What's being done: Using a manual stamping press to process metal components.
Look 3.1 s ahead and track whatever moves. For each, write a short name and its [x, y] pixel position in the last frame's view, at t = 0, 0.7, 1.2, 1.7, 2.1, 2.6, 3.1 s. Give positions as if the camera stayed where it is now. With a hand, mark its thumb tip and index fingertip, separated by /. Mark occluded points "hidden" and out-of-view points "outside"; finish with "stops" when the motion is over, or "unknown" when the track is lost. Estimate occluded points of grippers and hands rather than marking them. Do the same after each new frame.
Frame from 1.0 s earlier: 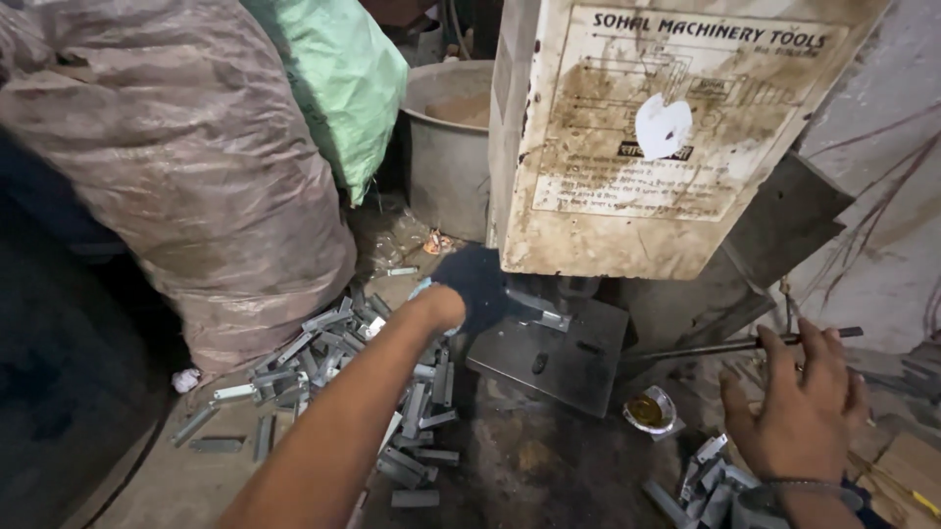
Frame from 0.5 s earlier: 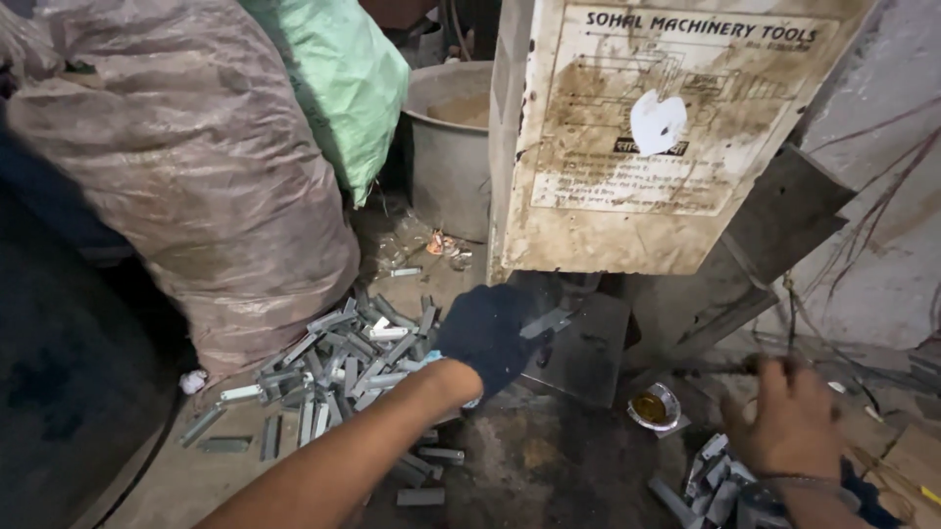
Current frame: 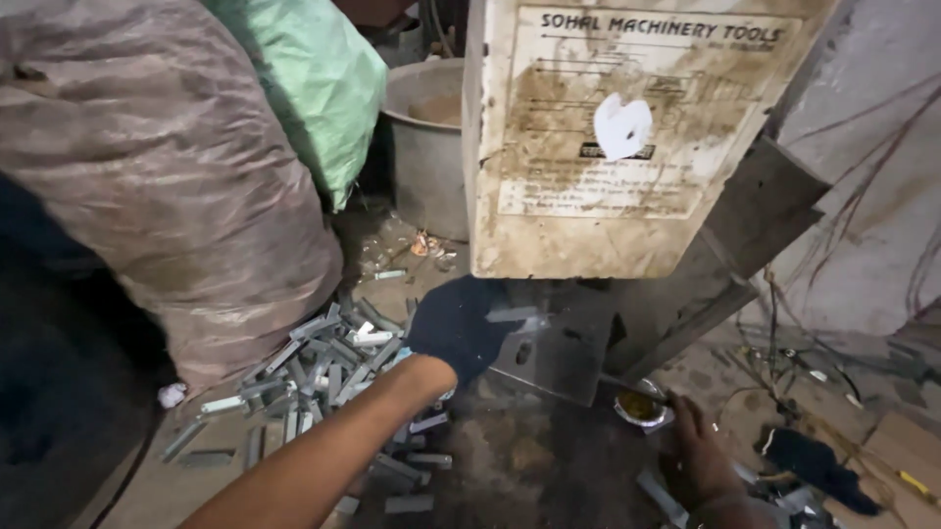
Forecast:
small grey metal channel piece: [513, 314] [514, 320] [523, 323] [534, 338] [533, 330] [524, 325] [533, 329]
metal press lever rod: [654, 394] [721, 344] [721, 344] [721, 344] [714, 365] [686, 381] [664, 395]
left hand: [513, 324]/[503, 298] [507, 325]/[509, 306] [510, 332]/[513, 306] [526, 360]/[517, 330] [522, 348]/[517, 321] [517, 338]/[514, 297] [517, 350]/[515, 329]
right hand: [666, 459]/[674, 394] [711, 378]/[746, 326] [704, 368]/[749, 316] [702, 365]/[745, 310] [708, 413]/[756, 343] [675, 440]/[727, 366] [645, 470]/[696, 387]

